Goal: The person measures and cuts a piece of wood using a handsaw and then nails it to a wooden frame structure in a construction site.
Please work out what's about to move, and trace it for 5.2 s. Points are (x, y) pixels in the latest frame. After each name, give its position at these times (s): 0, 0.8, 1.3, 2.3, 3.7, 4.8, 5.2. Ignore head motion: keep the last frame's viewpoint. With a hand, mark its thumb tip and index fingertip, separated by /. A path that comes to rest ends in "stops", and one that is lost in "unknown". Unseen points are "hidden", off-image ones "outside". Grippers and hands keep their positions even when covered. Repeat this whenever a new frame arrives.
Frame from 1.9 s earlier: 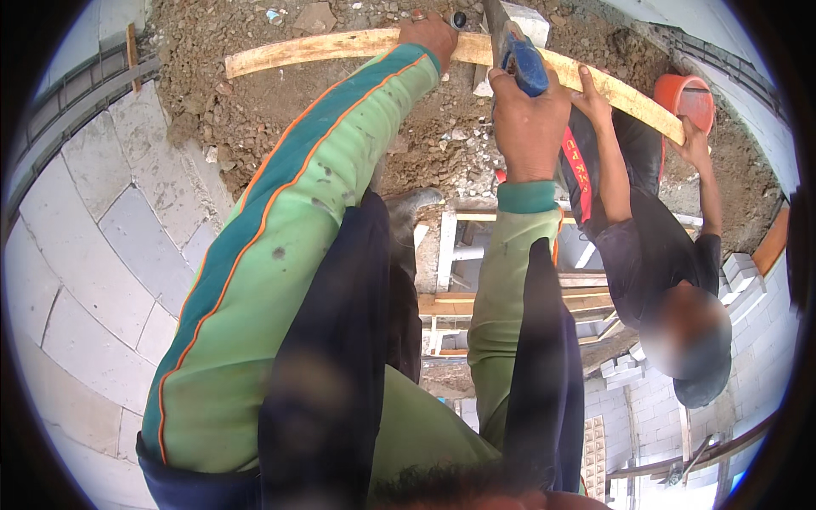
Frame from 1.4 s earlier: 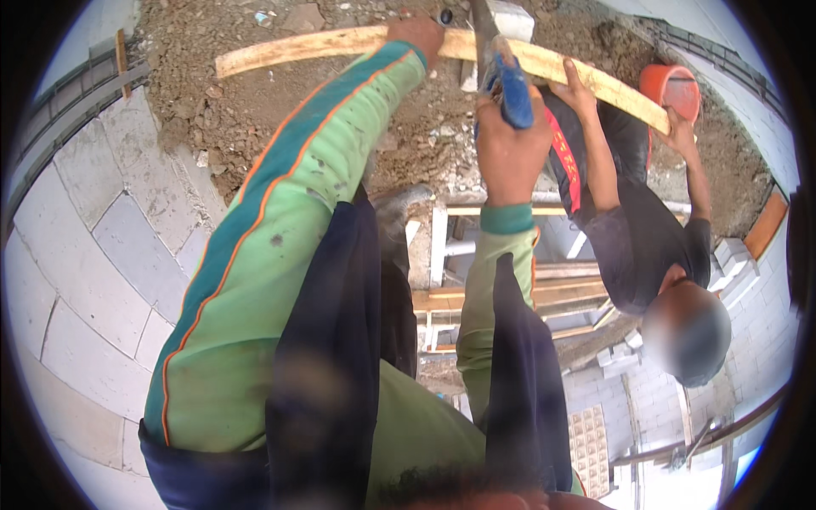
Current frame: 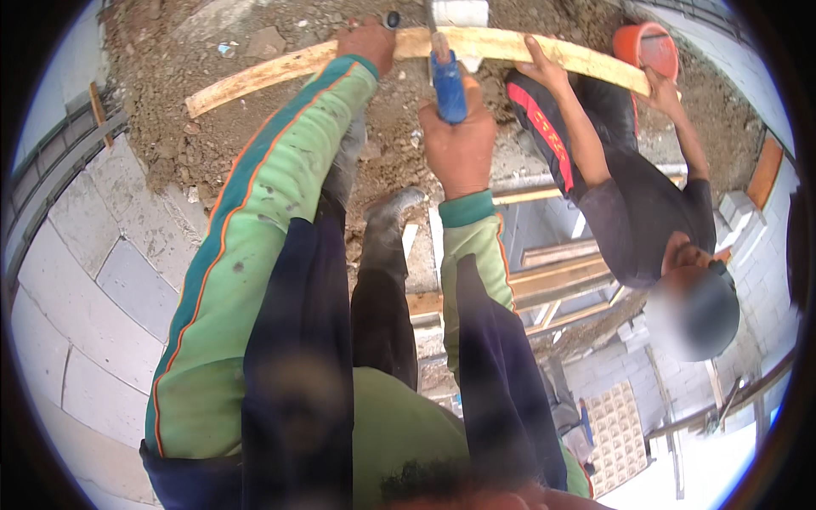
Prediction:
handsaw with blue handle: (441, 54) (443, 131) (448, 166) (446, 189) (460, 133) (439, 100) (446, 75)
short wooden plank: (306, 60) (290, 65) (286, 72) (282, 70) (304, 68) (257, 80) (277, 80)
left hand: (385, 64)/(387, 44) (390, 24)/(362, 37) (389, 32)/(361, 46) (392, 32)/(363, 43) (411, 16)/(380, 31) (394, 23)/(360, 41) (404, 23)/(371, 37)
right hand: (432, 116)/(453, 80) (433, 191)/(458, 163) (438, 154)/(453, 129) (455, 250)/(463, 218) (457, 138)/(470, 113) (435, 150)/(459, 119) (439, 113)/(461, 75)

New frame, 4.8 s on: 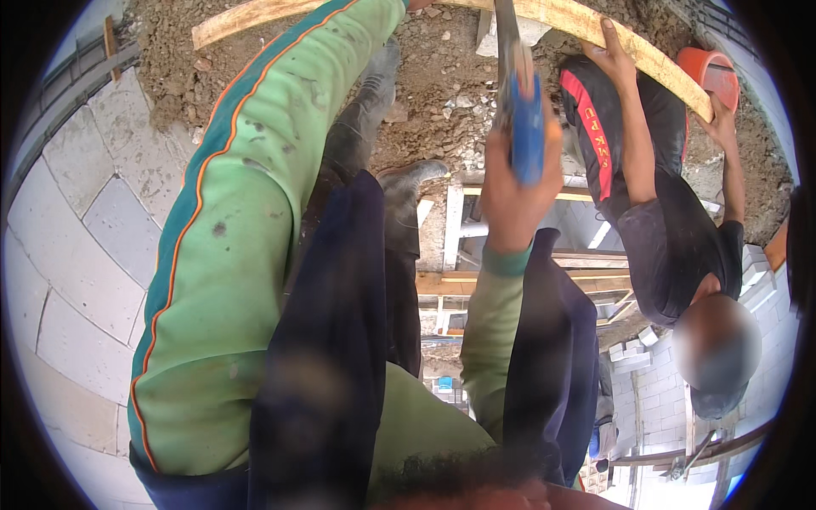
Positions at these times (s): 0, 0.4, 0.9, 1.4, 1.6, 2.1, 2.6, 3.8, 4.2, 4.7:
handsaw with blue handle: (516, 64) (531, 35) (506, 117) (512, 172) (512, 14) (523, 23) (499, 47) (500, 85) (505, 149) (500, 90)
short wooden plank: (281, 6) (306, 10) (233, 49) (320, 17) outside (323, 18) (329, 9) (304, 21) (235, 44) (331, 29)
left hand: outside outside (473, 11)/(432, 18) outside outside outside outside outside outside/(425, 6) (470, 5)/(436, 3)
right hand: (496, 130)/(537, 96) (512, 81)/(548, 43) (505, 144)/(547, 115) (495, 202)/(525, 174) (503, 72)/(534, 41) (500, 62)/(517, 40) (483, 113)/(518, 81) (494, 172)/(525, 144) (484, 239)/(526, 200) (475, 160)/(521, 130)

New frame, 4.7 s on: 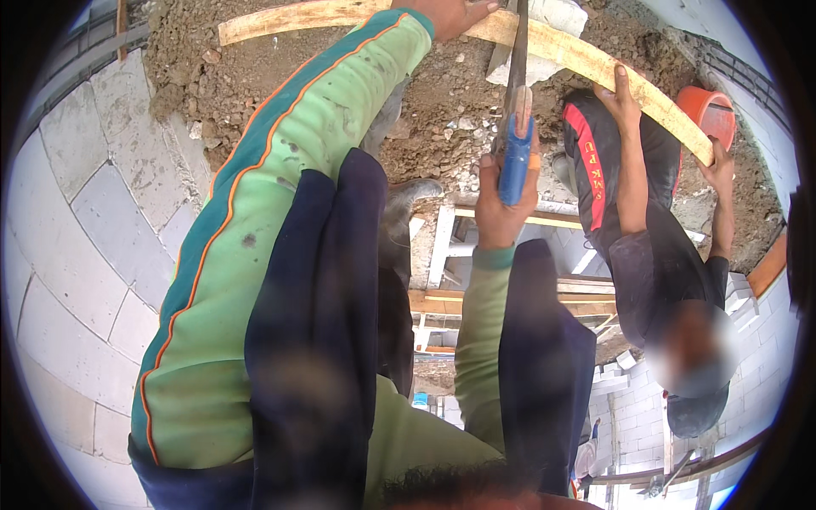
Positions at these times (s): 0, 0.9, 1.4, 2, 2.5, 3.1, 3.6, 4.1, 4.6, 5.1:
handsaw with blue handle: (518, 89) (515, 61) (522, 110) (477, 80) (488, 55) (510, 30) outside (457, 8) (477, 74) (440, 49)
short wooden plank: (344, 13) outside (303, 11) (334, 11) (320, 9) outside outside outside outside (308, 12)
left hand: (492, 2)/outside outside (438, 31)/(419, 11) (426, 22)/(412, 3) (419, 22)/(424, 3) outside outside outside (399, 10)/outside (399, 15)/outside
right hand: (488, 157)/(535, 130) (482, 172)/(532, 143) (496, 183)/(540, 151) (453, 142)/(507, 115) (479, 137)/(528, 114) (468, 104)/(518, 79) (433, 38)/(501, 7) (441, 86)/(485, 46) (428, 149)/(477, 127) (422, 94)/(454, 75)

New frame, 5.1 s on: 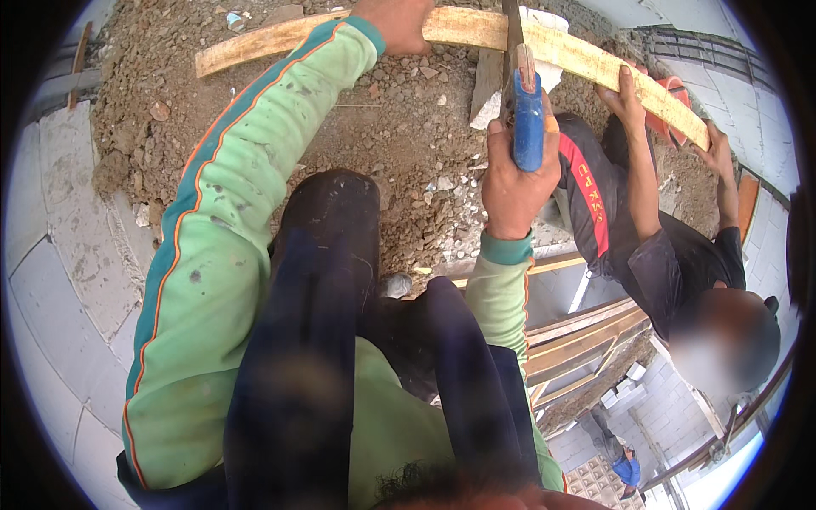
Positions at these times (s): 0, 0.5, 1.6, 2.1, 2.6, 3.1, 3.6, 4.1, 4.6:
handsaw with blue handle: (520, 57) (501, 85) (508, 71) (486, 221) (501, 152) (519, 140) (491, 309) (505, 56) outside
short wooden plank: (300, 33) (282, 38) (303, 22) (296, 23) outside outside outside (85, 104) (123, 72)
left hand: (423, 38)/(417, 22) (414, 47)/(411, 25) (416, 44)/(417, 15) (408, 35)/(403, 8) (403, 14)/outside (422, 10)/outside outside (99, 82)/(95, 56) (155, 101)/(134, 57)
right hand: (496, 124)/(537, 94) (469, 159)/(508, 137) (479, 187)/(524, 155) (454, 308)/(503, 276) (468, 278)/(519, 236) (498, 263)/(545, 230) (458, 426)/(497, 384) (427, 246)/(486, 218) (350, 301)/(370, 280)

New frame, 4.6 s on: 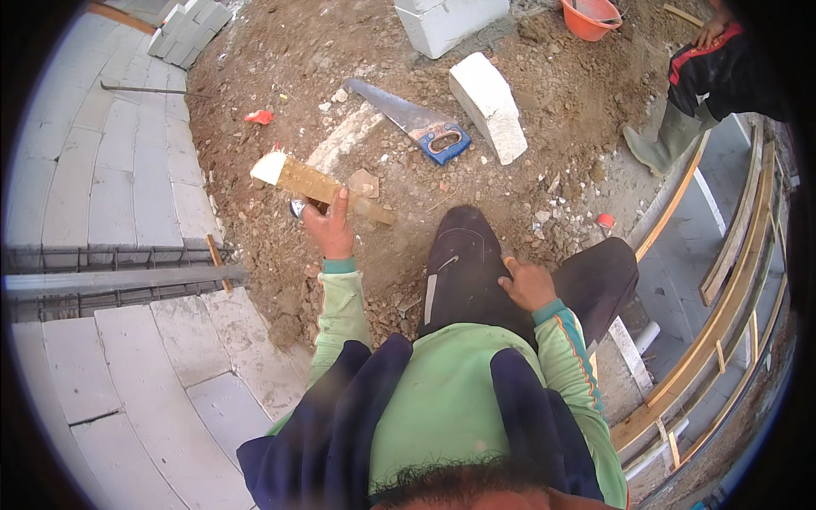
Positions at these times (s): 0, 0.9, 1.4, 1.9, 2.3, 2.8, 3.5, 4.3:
short wooden plank: (324, 189) (375, 144) (682, 195) (634, 388) (609, 403) (628, 392) (530, 185) (335, 104)
left hand: (346, 191)/(324, 186) (389, 154)/(383, 136) (667, 228)/(660, 184) (566, 205)/(556, 178) (446, 223)/(427, 213) (483, 223)/(462, 217) (513, 231)/(496, 189) (511, 231)/(499, 228)
right hand: (505, 284)/(510, 265) (524, 254)/(549, 218) (607, 273)/(651, 253) (632, 381)/(623, 380) (610, 394)/(598, 392) (636, 388)/(630, 382) (567, 291)/(589, 243) (651, 333)/(653, 326)

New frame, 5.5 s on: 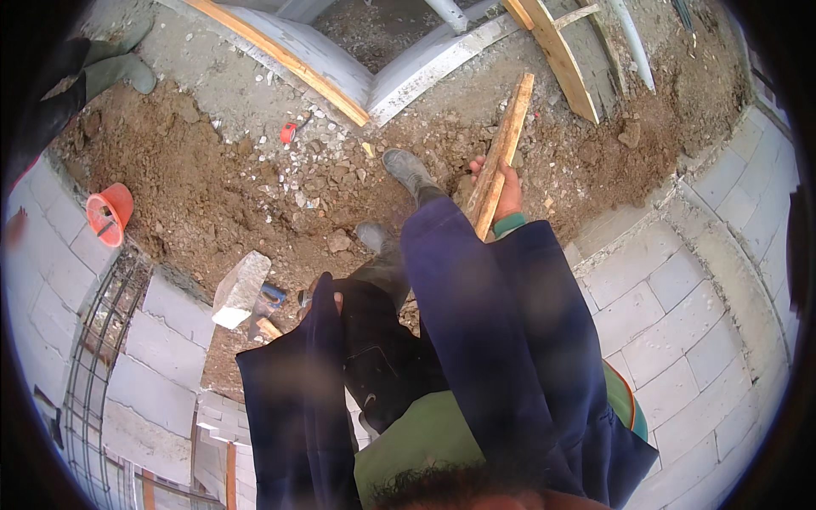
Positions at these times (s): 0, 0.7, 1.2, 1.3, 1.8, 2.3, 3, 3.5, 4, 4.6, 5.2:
pale wooden plank: (501, 156) (430, 103) (419, 73) (419, 75) (408, 87) (418, 82) (420, 79) (427, 74) (415, 79) (414, 81) (428, 71)
left hand: (340, 302)/(319, 288) (381, 173)/(368, 163) (381, 129)/(375, 131) (379, 125)/(374, 128) (370, 128)/(367, 125) (375, 125)/(364, 123) (364, 118)/(359, 120) (367, 118)/(363, 120) stops
right hand: (498, 159)/(484, 154) (414, 113)/(426, 112) (400, 88)/(410, 83) (400, 86)/(410, 81) (397, 87)/(410, 82) (403, 84)/(419, 82) (401, 85)/(423, 78) (403, 84)/(429, 76) (399, 90)/(411, 72) (408, 96)/(405, 82) (411, 93)/(409, 80)

